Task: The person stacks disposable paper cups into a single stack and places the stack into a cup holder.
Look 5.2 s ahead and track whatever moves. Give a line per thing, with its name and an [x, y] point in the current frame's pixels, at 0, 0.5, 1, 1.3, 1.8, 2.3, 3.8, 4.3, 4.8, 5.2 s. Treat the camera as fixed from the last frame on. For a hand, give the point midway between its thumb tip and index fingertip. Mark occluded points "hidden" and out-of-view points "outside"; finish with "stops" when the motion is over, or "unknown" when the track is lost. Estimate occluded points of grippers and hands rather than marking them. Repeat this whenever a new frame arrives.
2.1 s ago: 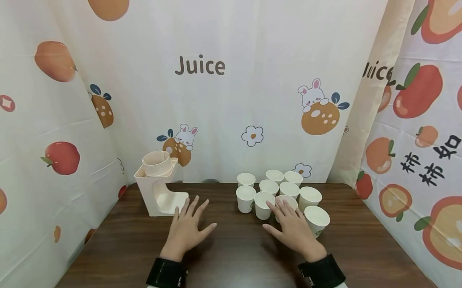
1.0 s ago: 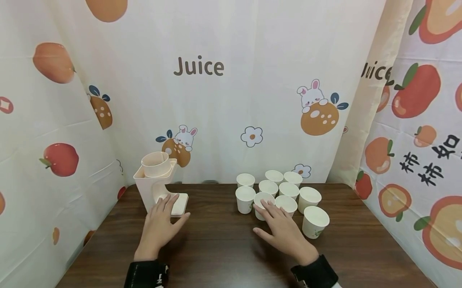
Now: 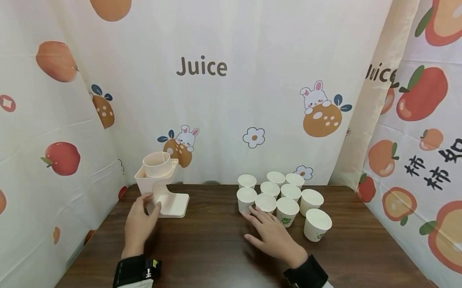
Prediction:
cream plastic cup holder: [157, 186] [157, 186] [158, 185] [159, 185] [160, 185] [161, 187] [171, 198] [175, 201] [179, 204] [179, 206]
left hand: [152, 199] [141, 195] [144, 192] [148, 190] [149, 192] [150, 193] [161, 206] [165, 210] [169, 213] [169, 215]
right hand: [245, 226] [235, 228] [227, 232] [225, 234] [225, 235] [230, 232] [249, 235] [256, 237] [259, 236] [262, 238]

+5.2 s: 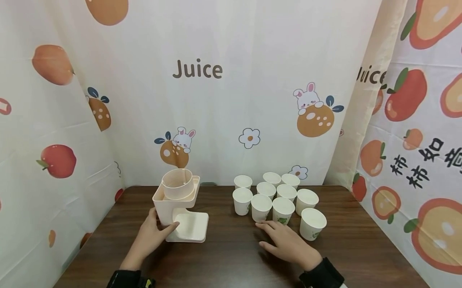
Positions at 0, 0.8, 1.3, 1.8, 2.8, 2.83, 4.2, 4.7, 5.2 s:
white paper cup: [312, 223] [312, 223] [312, 223] [312, 223] [308, 226] [308, 226] [307, 227] [300, 230] [289, 233]
left hand: [168, 215] [160, 230] [172, 231] [185, 236] [198, 238] [199, 238] [218, 236] [228, 235] [236, 236]
right hand: [259, 235] [264, 234] [269, 231] [282, 224] [304, 217] [304, 217] [301, 220] [293, 224] [282, 227]

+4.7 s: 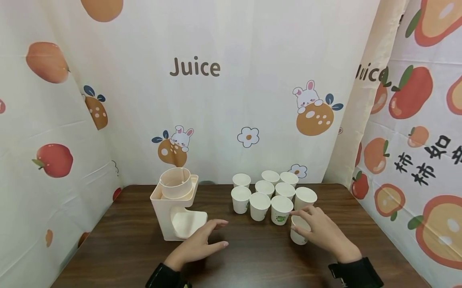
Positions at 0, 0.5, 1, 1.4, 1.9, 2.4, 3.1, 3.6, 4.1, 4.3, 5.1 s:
white paper cup: [300, 229] [288, 232] [275, 234] [268, 235] [258, 237] [252, 239] [246, 240] stops
left hand: [226, 235] [235, 235] [244, 235] [249, 236] [253, 237] stops
right hand: [292, 222] [281, 226] [268, 230] [260, 231] [250, 235] [245, 237] [239, 237] [242, 234] [254, 224] [259, 221] [270, 206]

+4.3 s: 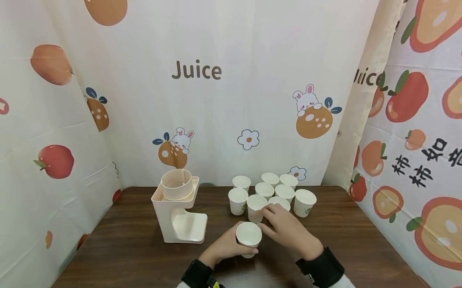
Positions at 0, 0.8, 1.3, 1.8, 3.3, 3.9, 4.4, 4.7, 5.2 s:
white paper cup: [280, 203] [275, 212] [274, 213] [274, 212] [278, 220] [278, 223] [278, 222] [275, 221] [272, 218]
right hand: [259, 222] [270, 207] [270, 207] [268, 207] [272, 216] [271, 219] [270, 217] [269, 216] [264, 210]

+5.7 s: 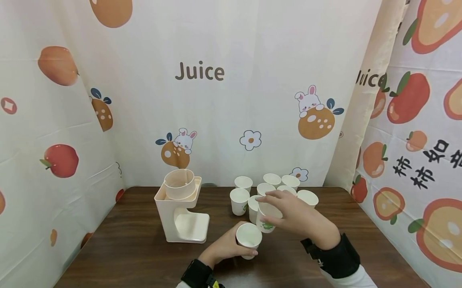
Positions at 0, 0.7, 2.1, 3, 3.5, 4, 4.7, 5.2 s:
white paper cup: [248, 240] [248, 247] stops
white paper cup: [268, 217] [250, 226] [246, 238] stops
right hand: [260, 212] [241, 224] [238, 241] [238, 239] [242, 228] [248, 215] [253, 206] [251, 204]

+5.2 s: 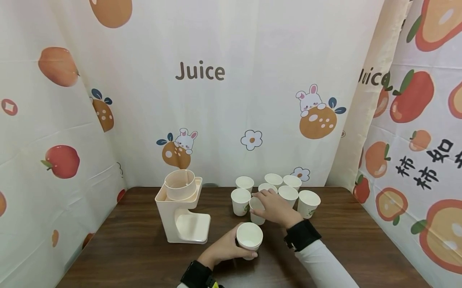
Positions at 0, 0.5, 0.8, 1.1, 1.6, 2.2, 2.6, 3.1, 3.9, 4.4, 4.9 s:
white paper cup: [249, 237] [250, 237] [249, 237] [249, 236] [249, 237] [249, 236] [249, 236] [248, 237] [247, 247] stops
white paper cup: [257, 210] [257, 212] [258, 213] [258, 213] [258, 212] [259, 205] [258, 207] [252, 214] [247, 231] [246, 236] [245, 237]
right hand: [252, 204] [252, 208] [253, 210] [253, 210] [253, 207] [253, 200] [252, 201] [246, 211] [240, 231] [239, 237] [239, 241]

